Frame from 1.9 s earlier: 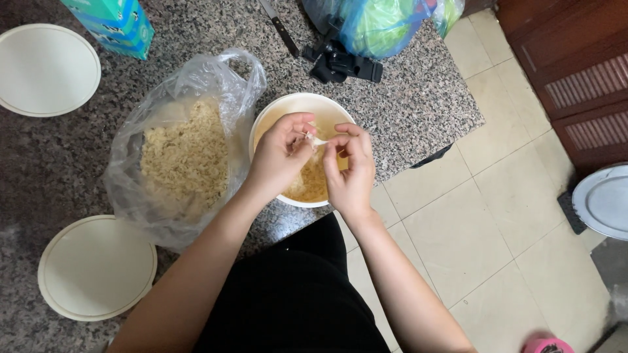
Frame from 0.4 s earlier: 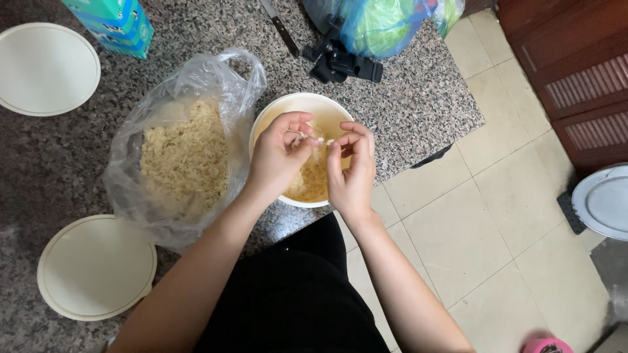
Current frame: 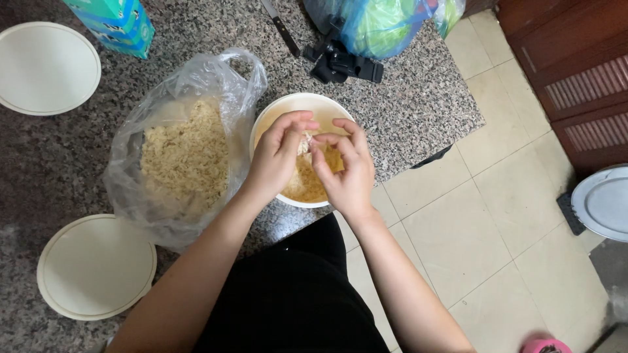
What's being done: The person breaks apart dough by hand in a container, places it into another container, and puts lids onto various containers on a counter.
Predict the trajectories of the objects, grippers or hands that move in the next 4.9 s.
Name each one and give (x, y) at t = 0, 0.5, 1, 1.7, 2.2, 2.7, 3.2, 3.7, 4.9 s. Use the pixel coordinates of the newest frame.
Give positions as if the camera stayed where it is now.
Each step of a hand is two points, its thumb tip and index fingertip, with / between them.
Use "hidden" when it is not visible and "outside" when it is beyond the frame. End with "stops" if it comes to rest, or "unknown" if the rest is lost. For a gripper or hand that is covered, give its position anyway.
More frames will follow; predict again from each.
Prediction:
small piece of pale dough: (303, 145) (315, 141) (313, 143) (314, 142) (318, 143) (316, 136) (324, 140) (324, 137) (306, 145)
left hand: (300, 124)/(310, 118) (311, 144)/(313, 118) (312, 144)/(313, 121) (313, 143)/(311, 116) (316, 145)/(317, 122) (304, 134)/(306, 120) (324, 146)/(320, 138) (306, 130)/(310, 125) (305, 148)/(310, 111)
right hand: (314, 150)/(322, 139) (323, 149)/(327, 145) (325, 151)/(328, 148) (331, 144)/(335, 142) (328, 146)/(332, 144) (336, 147)/(337, 145) (331, 144)/(335, 142) (342, 144)/(348, 144) (313, 155)/(318, 146)

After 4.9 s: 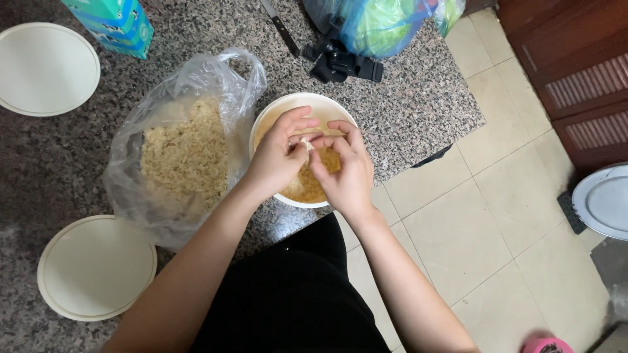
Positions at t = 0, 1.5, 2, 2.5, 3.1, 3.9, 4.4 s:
left hand: (305, 147)/(310, 111) (302, 139)/(305, 114) (304, 155)/(307, 156) (308, 151)/(305, 144) (310, 153)/(303, 148) (302, 146)/(297, 144) (302, 160)/(306, 142)
right hand: (313, 155)/(319, 145) (334, 150)/(339, 137) (340, 151)/(348, 134) (337, 153)/(346, 135) (317, 156)/(322, 151) (320, 155)/(325, 146) (329, 149)/(334, 149)

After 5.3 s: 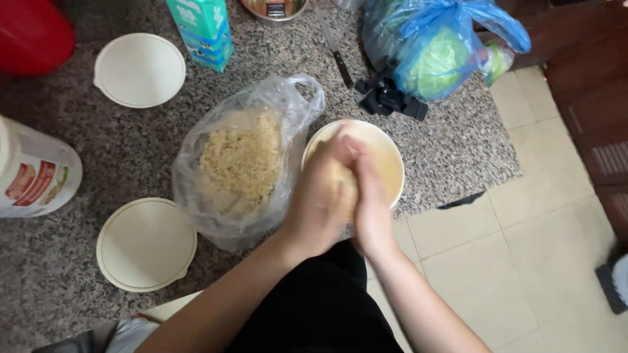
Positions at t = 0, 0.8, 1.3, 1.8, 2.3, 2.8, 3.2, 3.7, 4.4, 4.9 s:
clear plastic bag of crumbled dough: (241, 163) (246, 167) (252, 171) (239, 179) (246, 201) stops
left hand: (350, 181)/(348, 129) (163, 190)/(175, 181) (232, 194)/(234, 196) (280, 219)/(288, 203) (221, 222)/(220, 201) (132, 325)/(129, 296) outside/(69, 324) (17, 298)/outside outside (2, 187)/outside
right hand: (367, 161)/(349, 146) (331, 127)/(319, 96) (259, 170)/(243, 149) (261, 247)/(247, 236) (275, 278)/(256, 257) (281, 341)/(269, 310) outside/(246, 351) (218, 321)/(223, 300) (187, 290)/(201, 252) (176, 181)/(183, 164)

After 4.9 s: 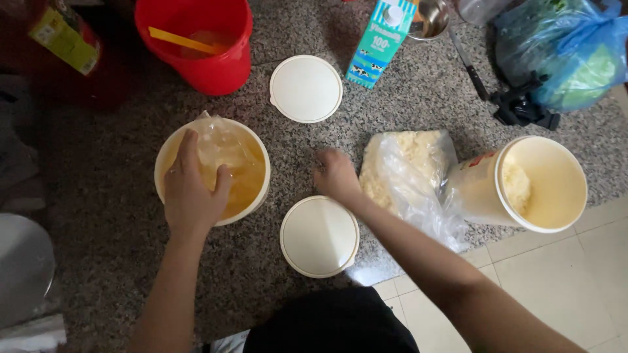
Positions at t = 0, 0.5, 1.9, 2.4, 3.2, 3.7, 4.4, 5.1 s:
round white plastic lid: (306, 88) (302, 86) (401, 118) (372, 182) (571, 183) (538, 189) (538, 174) (538, 174)
round white plastic lid: (320, 236) (320, 236) (320, 236) (320, 236) (320, 236) (320, 236) (329, 238) (334, 199)
left hand: (223, 169)/(191, 131) (224, 177)/(213, 138) (219, 176)/(210, 145) (218, 172)/(208, 140) (221, 172)/(208, 137) (223, 178)/(208, 143) (228, 165)/(222, 132) (230, 168)/(231, 137)
right hand: (315, 171)/(319, 155) (329, 103)/(330, 111) (451, 177)/(471, 156) (427, 222)/(429, 239) (539, 195)/(550, 178) (493, 206)/(514, 179) (349, 238)/(348, 227) (357, 167)/(365, 160)

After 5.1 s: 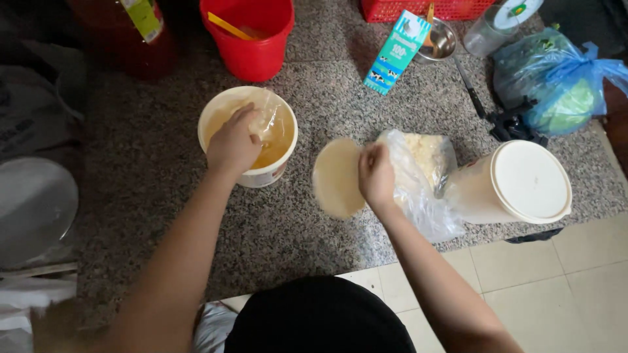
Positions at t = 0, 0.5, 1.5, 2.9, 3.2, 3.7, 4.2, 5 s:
clear plastic bag of crumbled dough: (422, 178) (422, 178) (422, 178) (422, 178) (422, 178) (422, 178) (422, 178) (315, 224)
round white plastic lid: (341, 177) (247, 102) (238, 133) (245, 140) (260, 152) (250, 150) (252, 150) (198, 136)
left hand: (252, 136)/(256, 110) (180, 118)/(153, 101) (254, 129)/(243, 98) (254, 117)/(227, 91) (239, 122)/(223, 114) (217, 117)/(214, 121) (298, 153)/(289, 120) (235, 137)/(226, 111)
right hand: (362, 152)/(370, 148) (266, 135)/(249, 122) (246, 104)/(242, 85) (255, 120)/(269, 94) (259, 128)/(260, 98) (286, 105)/(291, 118) (388, 174)/(394, 169) (308, 223)/(301, 206)

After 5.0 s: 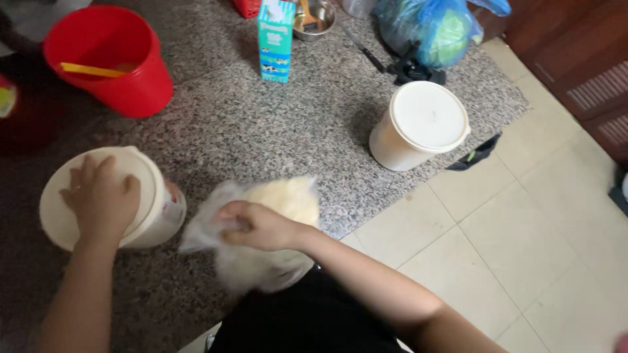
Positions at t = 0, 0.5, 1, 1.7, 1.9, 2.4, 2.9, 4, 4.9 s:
clear plastic bag of crumbled dough: (263, 227) (243, 245) stops
round white plastic lid: (430, 116) (425, 119) (305, 110) outside outside outside stops
tall white plastic tub: (417, 128) (411, 131) (300, 124) outside outside outside stops
red bucket with yellow spoon: (110, 59) (110, 59) (110, 59) (110, 59) (110, 59) (123, 54) (183, 28) (166, 7) (166, 7)
teal milk carton: (276, 38) (276, 38) (276, 38) (276, 38) (276, 38) (276, 38) (276, 38) (218, 49) (92, 41)
left hand: (135, 179)/(114, 157) (138, 165)/(117, 157) (134, 146)/(113, 141) (128, 128)/(111, 126) (127, 125)/(107, 122) (123, 126)/(109, 125) (123, 128)/(106, 126) (126, 129)/(113, 132) (123, 129)/(109, 129)
right hand: (234, 236)/(221, 223) (424, 140)/(420, 140) (340, 136)/(341, 134) (198, 29)/(201, 39) (180, 17)/(178, 22) (169, 58)/(167, 66) (210, 44)/(209, 46) (212, 53)/(242, 29) (124, 102)/(137, 64)

